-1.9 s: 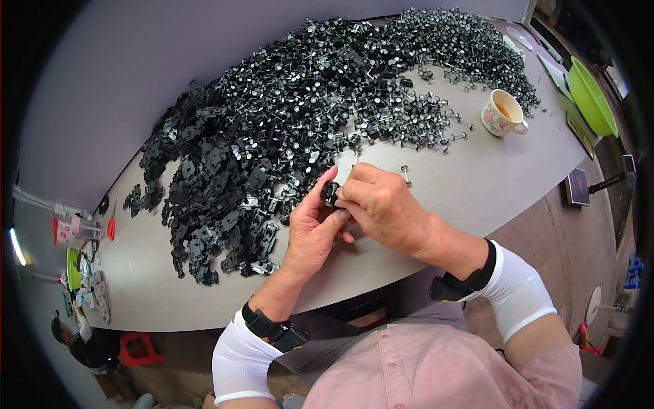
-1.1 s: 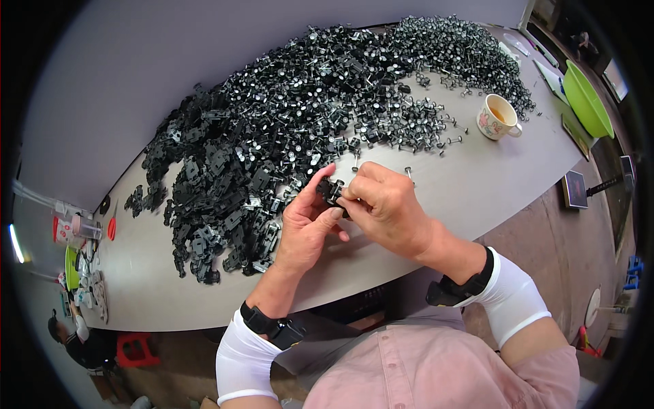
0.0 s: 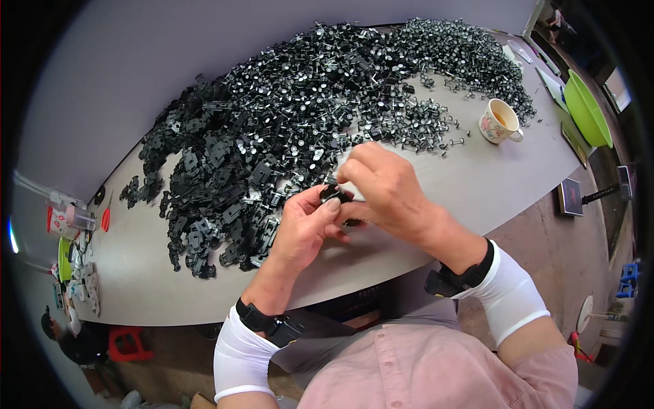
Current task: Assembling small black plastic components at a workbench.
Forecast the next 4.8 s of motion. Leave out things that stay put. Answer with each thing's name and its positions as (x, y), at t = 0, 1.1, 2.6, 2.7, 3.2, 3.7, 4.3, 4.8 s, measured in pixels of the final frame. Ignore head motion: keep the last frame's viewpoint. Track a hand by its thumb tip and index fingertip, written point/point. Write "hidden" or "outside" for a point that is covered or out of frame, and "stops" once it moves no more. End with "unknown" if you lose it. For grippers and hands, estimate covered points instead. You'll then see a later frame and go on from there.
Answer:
small black gearbox with wheels: hidden (392, 173) (336, 201) (335, 201) (361, 204) (364, 186) (369, 161) (355, 155)
black plastic toy car chassis: hidden hidden hidden hidden hidden (252, 172) (306, 159) (324, 155)
left hand: (337, 200)/(348, 189) (382, 320)/(376, 311) (252, 244)/(236, 228) (244, 237)/(235, 226) (262, 202)/(255, 194) (256, 175)/(245, 165) (295, 166)/(292, 158) (337, 162)/(305, 129)
right hand: (340, 207)/(348, 179) (392, 181)/(389, 172) (342, 201)/(337, 195) (342, 200)/(335, 195) (368, 198)/(360, 200) (365, 207)/(365, 202) (378, 164)/(371, 151) (363, 153)/(350, 150)

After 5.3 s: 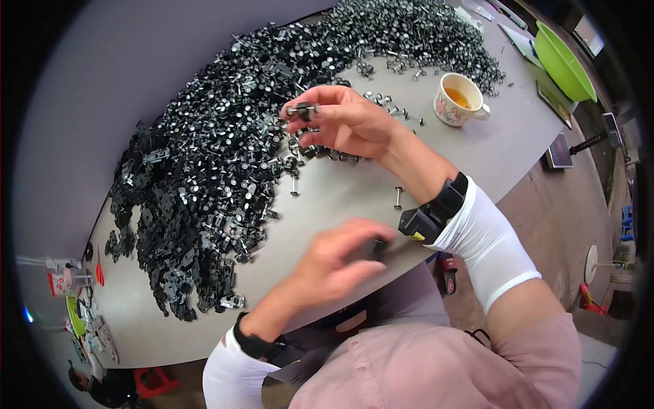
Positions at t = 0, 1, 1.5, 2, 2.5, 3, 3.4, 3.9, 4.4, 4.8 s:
small black gearbox with wheels: (304, 110) (269, 197) (271, 203) (272, 206) hidden hidden hidden hidden hidden hidden
black plastic toy car chassis: (374, 248) (264, 207) (262, 208) (267, 209) (264, 204) (262, 204) (265, 204) (268, 209) (275, 223) (304, 339)
metal axle with two wheels: hidden hidden hidden hidden hidden hidden (292, 176) (283, 200) (285, 219) hidden
left hand: (380, 270)/(388, 238) (276, 213)/(263, 179) (284, 215)/(262, 179) (292, 215)/(268, 180) (270, 204)/(279, 188) (256, 203)/(252, 183) (258, 205)/(254, 202) (264, 209)/(260, 206) (253, 208)/(241, 198) (236, 230)/(232, 222)
right hand: (315, 110)/(295, 104) (281, 195)/(275, 188) (282, 208)/(281, 205) (287, 212)/(282, 211) (280, 210)/(266, 194) (319, 183)/(317, 177) (301, 181)/(298, 176) (296, 201)/(270, 189) (300, 228)/(277, 211) (324, 331)/(319, 322)

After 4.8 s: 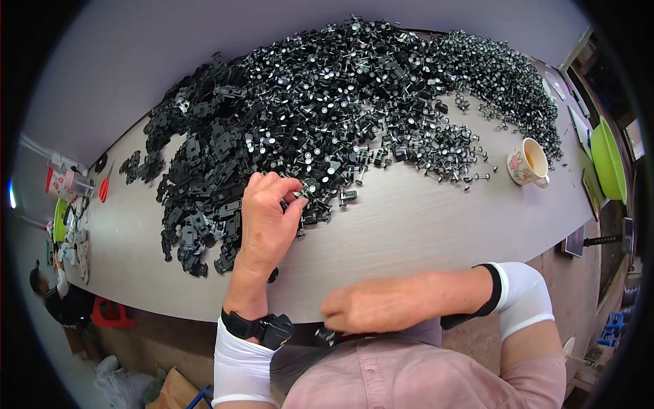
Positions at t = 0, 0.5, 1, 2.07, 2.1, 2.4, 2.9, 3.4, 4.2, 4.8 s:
small black gearbox with wheels: (347, 196) (350, 191) (340, 199) (352, 190) (352, 188) (346, 179) (362, 175) (350, 183) (354, 172) hidden
black plastic toy car chassis: hidden hidden hidden (268, 257) (268, 254) (235, 215) (343, 165) (331, 165) (348, 173) (344, 177)
left hand: (296, 199)/(297, 189) (311, 190)/(312, 184) (336, 197)/(332, 185) (258, 264)/(262, 251) (258, 261)/(262, 250) (229, 208)/(227, 203) (343, 175)/(341, 144) (315, 167)/(322, 143) (352, 188)/(344, 146) (350, 181)/(352, 163)
right hand: (352, 331)/(349, 321) (357, 193)/(351, 182) (352, 210)/(349, 192) (359, 191)/(357, 181) (359, 190)/(357, 180) (356, 184)/(354, 176) (368, 176)/(361, 170) (366, 193)/(359, 183) (372, 179)/(373, 171) (359, 194)/(367, 179)

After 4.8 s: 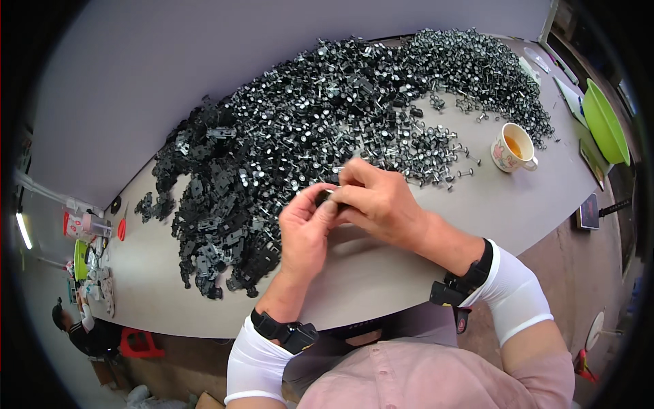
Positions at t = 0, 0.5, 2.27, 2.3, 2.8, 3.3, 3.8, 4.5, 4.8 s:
black plastic toy car chassis: (327, 199) (315, 198) (333, 289) (332, 293) hidden hidden hidden hidden hidden
small black gearbox with wheels: hidden hidden hidden hidden (316, 229) (329, 226) (347, 227) (332, 213) (334, 203)
black plastic toy car chassis: hidden hidden hidden hidden hidden hidden (270, 256) (312, 212) (310, 200)
left hand: (334, 202)/(335, 184) (313, 194)/(306, 175) (289, 239)/(286, 226) (295, 249)/(290, 233) (312, 245)/(303, 229) (298, 246)/(297, 234) (275, 268)/(263, 247) (316, 216)/(306, 195) (318, 207)/(312, 176)
right hand: (342, 212)/(346, 198) (375, 182)/(374, 177) (357, 292)/(335, 281) (358, 298)/(338, 288) (340, 244)/(322, 231) (340, 232)/(336, 222) (354, 225)/(354, 223) (339, 213)/(329, 203) (342, 209)/(334, 196)

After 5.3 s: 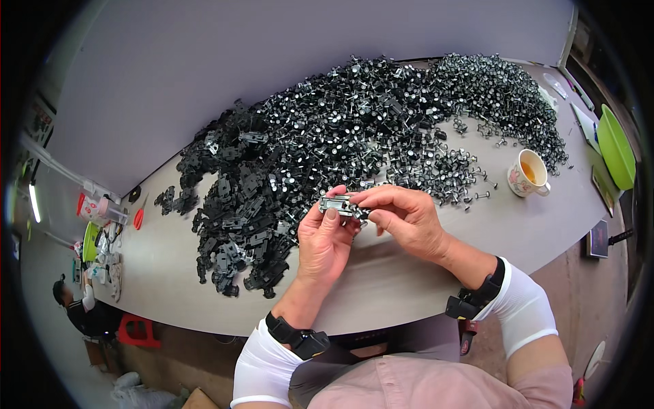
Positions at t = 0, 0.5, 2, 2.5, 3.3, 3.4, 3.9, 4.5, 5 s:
black plastic toy car chassis: (339, 207) (349, 215) (323, 209) (339, 210) (346, 213) (344, 216) (350, 218) (346, 208) (301, 212)
metal axle with two wheels: hidden hidden hidden hidden hidden (397, 193) (364, 215) (359, 208) (317, 216)
left hand: (333, 208)/(342, 187) (356, 221)/(353, 190) (327, 205)/(329, 203) (334, 204)/(333, 200) (343, 210)/(338, 210) (342, 210)/(338, 212) (349, 213)/(342, 214) (352, 216)/(347, 192) (296, 209)/(305, 196)
right hand: (370, 219)/(362, 205) (370, 212)/(369, 201) (393, 188)/(397, 183) (394, 200)/(396, 197) (403, 193)/(402, 192) (403, 189)/(401, 187) (373, 223)/(363, 201) (367, 215)/(370, 189) (367, 218)/(360, 209)

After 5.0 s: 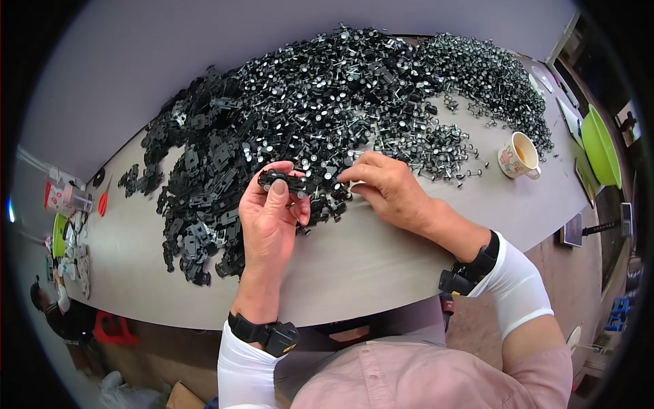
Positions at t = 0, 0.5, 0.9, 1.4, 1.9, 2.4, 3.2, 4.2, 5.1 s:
black plastic toy car chassis: (283, 183) (306, 205) (346, 286) hidden hidden hidden hidden hidden hidden
metal axle with two wheels: (301, 187) (328, 212) hidden hidden hidden hidden hidden hidden hidden
small black gearbox with wheels: hidden hidden (390, 151) (355, 190) (370, 213) (369, 205) hidden (362, 201) (347, 182)
black plastic toy car chassis: hidden hidden hidden hidden (244, 264) (284, 230) (351, 214) (321, 196) (338, 190)
left hand: (278, 179)/(287, 165) (296, 208)/(303, 175) (346, 305)/(370, 271) (331, 303)/(343, 279) (241, 256)/(234, 247) (286, 232)/(290, 227) (348, 216)/(347, 206) (322, 197)/(319, 163) (347, 211)/(338, 165)
right hand: (355, 191)/(347, 181) (358, 186)/(353, 184) (388, 142)/(384, 135) (361, 202)/(355, 186) (371, 201)/(370, 192) (353, 181)/(347, 180) (364, 194)/(350, 192) (366, 211)/(367, 195) (355, 210)/(364, 206)

